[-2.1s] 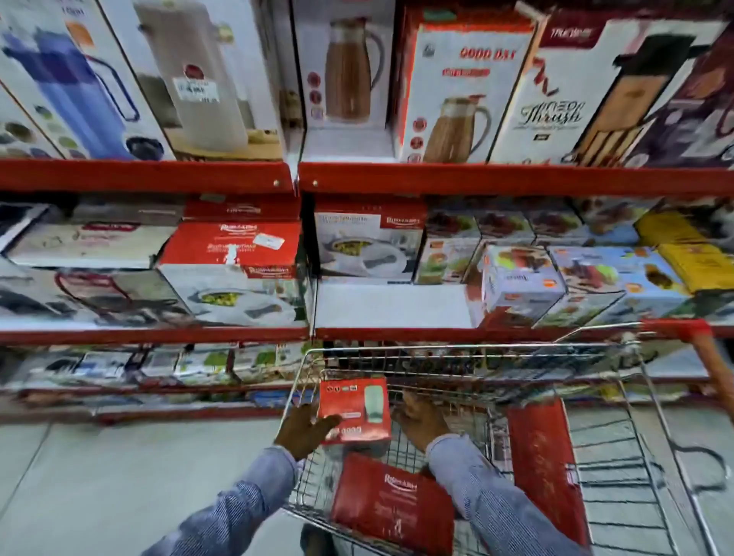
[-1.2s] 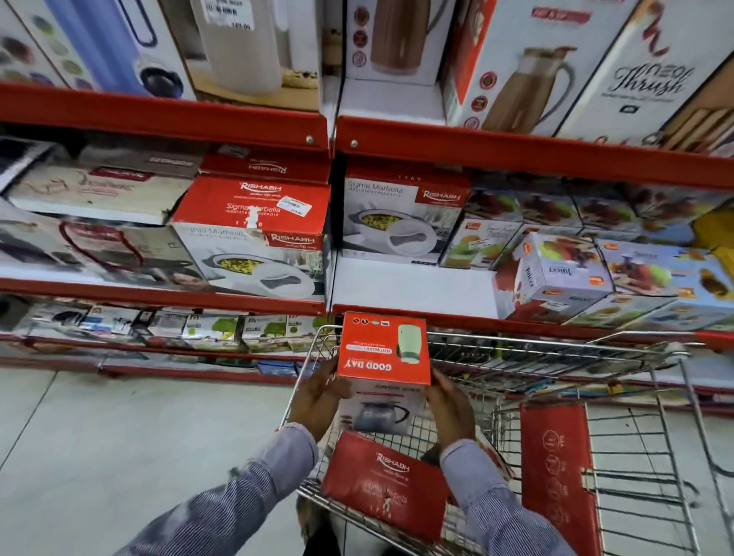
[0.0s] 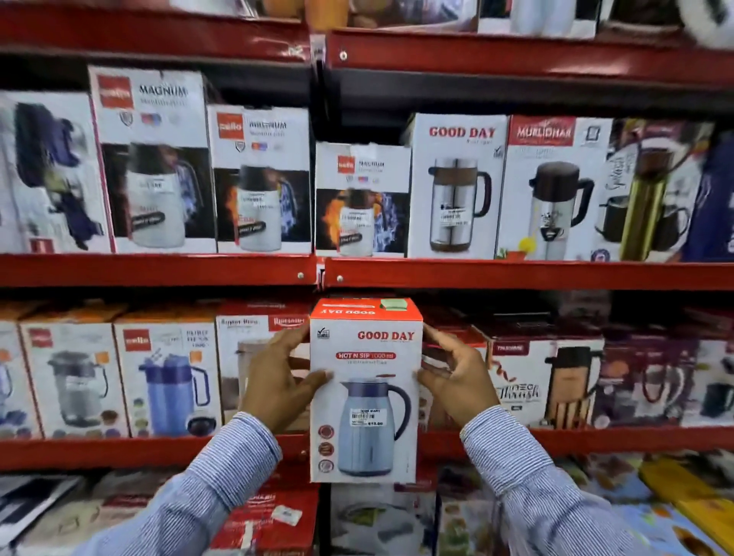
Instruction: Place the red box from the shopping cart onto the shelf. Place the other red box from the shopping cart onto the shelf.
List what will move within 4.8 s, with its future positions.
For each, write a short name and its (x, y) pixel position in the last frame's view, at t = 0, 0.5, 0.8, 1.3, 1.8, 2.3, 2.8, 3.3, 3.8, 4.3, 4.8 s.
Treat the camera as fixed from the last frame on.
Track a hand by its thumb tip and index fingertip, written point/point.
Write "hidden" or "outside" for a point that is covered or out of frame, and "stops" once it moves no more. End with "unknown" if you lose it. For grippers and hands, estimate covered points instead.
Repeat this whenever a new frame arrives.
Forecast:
red and white Good Day box with blue flask picture: (365, 392) (366, 369) (364, 362) (369, 369) stops
red-topped Rishabh casserole box: outside outside outside outside outside outside outside outside outside (400, 544) (397, 549)
left hand: (328, 375)/(320, 328) (337, 351)/(326, 312) (337, 352)/(328, 311) (344, 364)/(329, 325) outside/(370, 483) outside outside outside (359, 555)/(340, 532) (360, 536)/(335, 515) (359, 536)/(334, 517)
right hand: (415, 376)/(417, 324) (408, 353)/(409, 309) (404, 353)/(409, 315) (398, 359)/(407, 322) (439, 522)/(452, 456) outside outside outside outside/(482, 543) (465, 540)/(458, 515) (460, 542)/(452, 531)

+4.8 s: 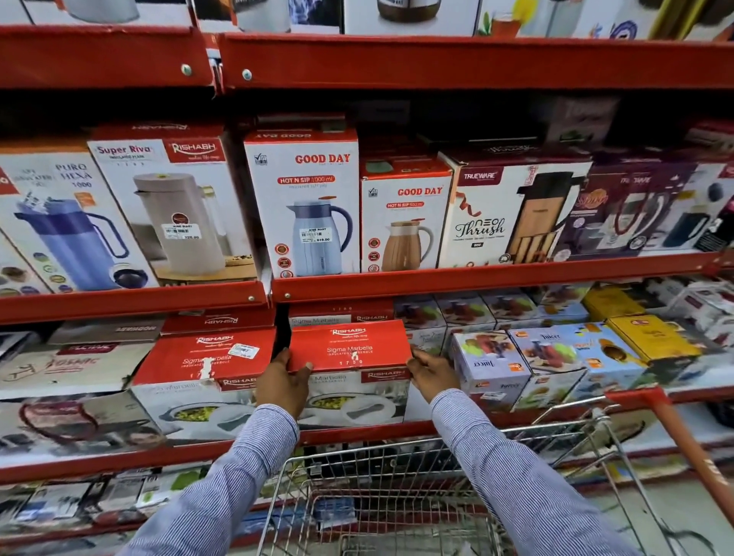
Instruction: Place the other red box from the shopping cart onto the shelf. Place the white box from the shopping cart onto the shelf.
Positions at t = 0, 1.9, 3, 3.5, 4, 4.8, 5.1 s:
small white juicer box: hidden outside (470, 393) (459, 366) (452, 369) stops
left hand: (311, 364)/(288, 350) outside (438, 389)/(429, 376) (428, 391)/(415, 370) (424, 394)/(412, 383) (432, 378)/(434, 343) (427, 395)/(430, 342)
right hand: (407, 362)/(402, 353) outside (491, 382)/(483, 366) (480, 376)/(473, 353) (469, 377)/(467, 366) (460, 389)/(449, 332) (463, 392)/(446, 332)

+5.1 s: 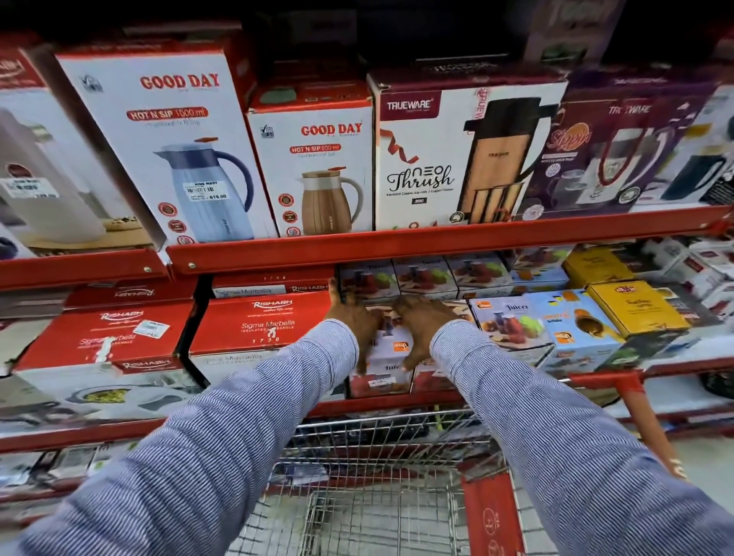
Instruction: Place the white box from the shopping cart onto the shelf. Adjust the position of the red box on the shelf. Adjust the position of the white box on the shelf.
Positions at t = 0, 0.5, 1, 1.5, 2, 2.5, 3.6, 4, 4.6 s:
red-topped Rishabh casserole box: (259, 338) (259, 338) (259, 338) (272, 350) (273, 351) (265, 353) stops
small white juicer box: (384, 355) (385, 358) (375, 354) (356, 351) stops
left hand: (363, 377)/(376, 315) (369, 374)/(386, 308) (370, 351)/(361, 299) (209, 377)/(190, 369) (211, 383)/(190, 371) (181, 369)/(168, 356) (137, 169)/(100, 134) (125, 171)/(98, 136) outside
right hand: (405, 373)/(396, 303) (408, 370)/(398, 310) (385, 366)/(388, 307) (321, 370)/(316, 346) (330, 382)/(329, 354) (318, 353)/(330, 327) (203, 115)/(207, 83) (200, 122)/(205, 87) (82, 249)/(109, 211)

